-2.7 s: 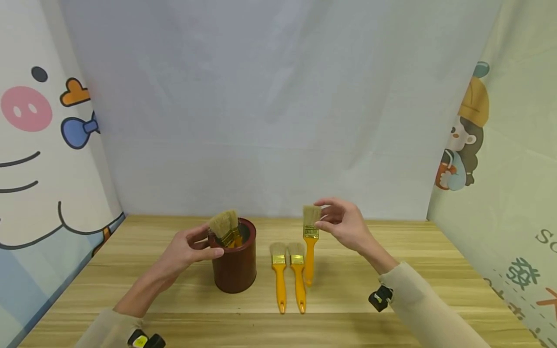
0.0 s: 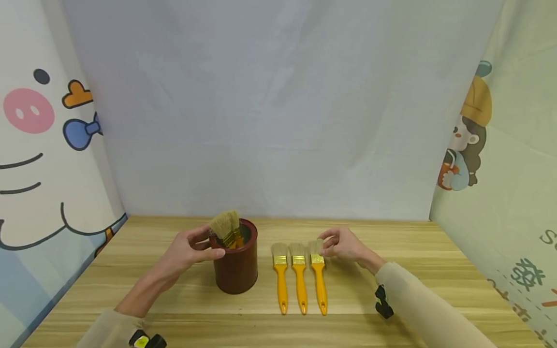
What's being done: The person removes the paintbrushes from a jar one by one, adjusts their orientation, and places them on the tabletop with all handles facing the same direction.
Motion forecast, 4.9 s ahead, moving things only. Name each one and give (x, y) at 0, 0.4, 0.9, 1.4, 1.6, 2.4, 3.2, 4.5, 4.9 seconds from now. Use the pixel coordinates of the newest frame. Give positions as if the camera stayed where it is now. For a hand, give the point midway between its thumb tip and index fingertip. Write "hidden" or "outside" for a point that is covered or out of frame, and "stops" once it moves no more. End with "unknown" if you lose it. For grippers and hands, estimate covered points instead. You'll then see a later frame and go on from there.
yellow-handled paintbrush: (319, 272) (318, 272) (319, 273) (319, 273) (319, 273) (322, 308) stops
right hand: (313, 243) (313, 244) (312, 245) (313, 246) (312, 246) (313, 243) (300, 236) (240, 229) (229, 229)

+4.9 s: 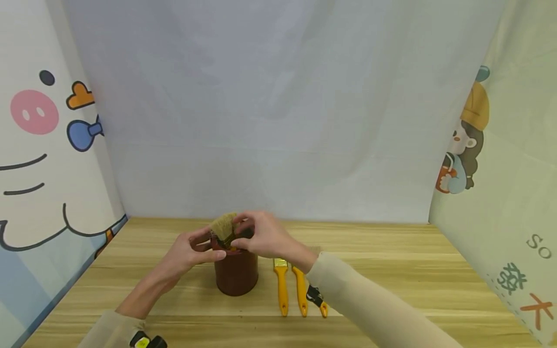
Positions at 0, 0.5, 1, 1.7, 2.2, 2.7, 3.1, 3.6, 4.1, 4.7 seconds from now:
wide yellow-handled paintbrush: (227, 237) (226, 237) (227, 237) (229, 238) (234, 238) (236, 240) (239, 239) (241, 231) (244, 212) (258, 193)
right hand: (231, 230) (229, 230) (229, 234) (232, 235) (235, 223) (237, 221) (238, 216) (239, 204) (243, 185) (261, 167)

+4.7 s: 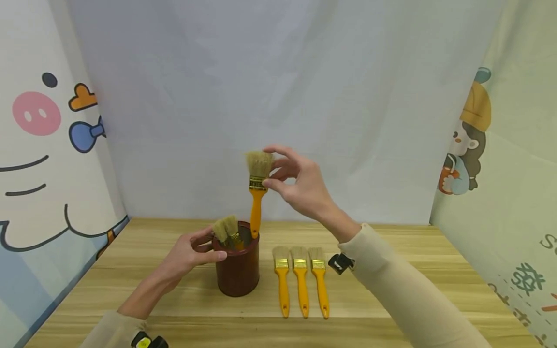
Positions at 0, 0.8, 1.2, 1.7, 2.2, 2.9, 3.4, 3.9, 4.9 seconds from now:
wide yellow-handled paintbrush: (258, 193) (292, 220) (308, 234) (325, 246) (336, 260) (342, 270) (341, 273) stops
right hand: (261, 168) (290, 194) (304, 207) (320, 219) (330, 228) (335, 239) (335, 244) (333, 248) (332, 250)

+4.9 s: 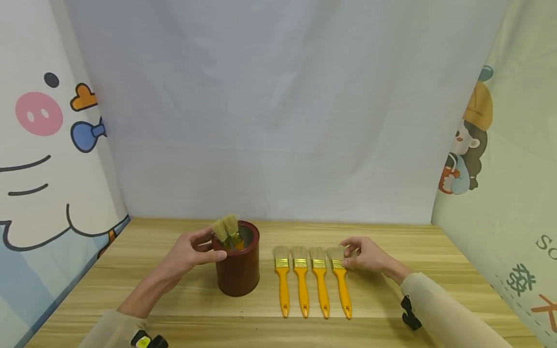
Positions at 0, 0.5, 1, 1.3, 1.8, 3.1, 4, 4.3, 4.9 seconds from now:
wide yellow-handled paintbrush: (340, 276) (340, 276) (346, 306) stops
right hand: (333, 250) (333, 250) (333, 244) (325, 231) (274, 231) (236, 222) (236, 222) (234, 223) (238, 217)

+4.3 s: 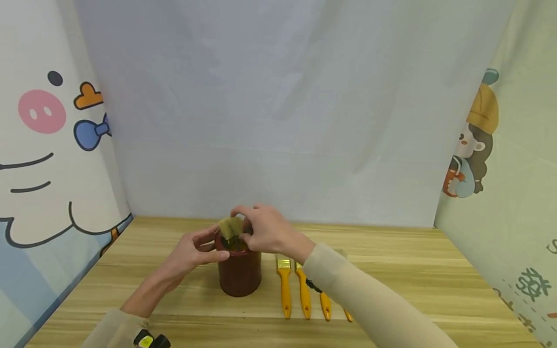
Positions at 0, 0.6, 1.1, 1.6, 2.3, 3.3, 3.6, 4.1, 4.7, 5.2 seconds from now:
narrow yellow-handled paintbrush: (238, 237) (243, 235) (247, 230) (244, 221) (263, 193) (318, 235) (343, 248) (360, 266) (361, 275) (359, 278)
right hand: (236, 224) (239, 218) (243, 207) (242, 195) (264, 168) (315, 207) (336, 219) (352, 235) (351, 247) (349, 252)

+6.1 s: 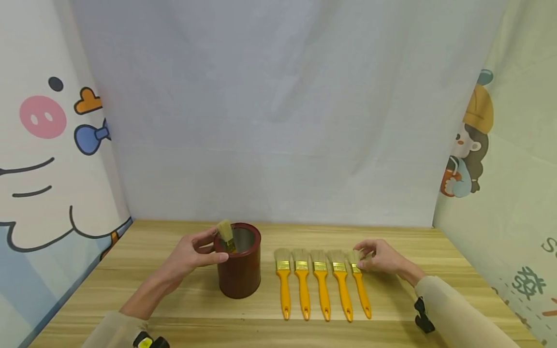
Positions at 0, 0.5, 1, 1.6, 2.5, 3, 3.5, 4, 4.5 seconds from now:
narrow yellow-handled paintbrush: (359, 277) (359, 277) (356, 266) stops
right hand: (348, 253) (348, 252) (328, 229) (260, 224) (226, 229) (226, 235) (228, 230) (228, 228) (231, 219)

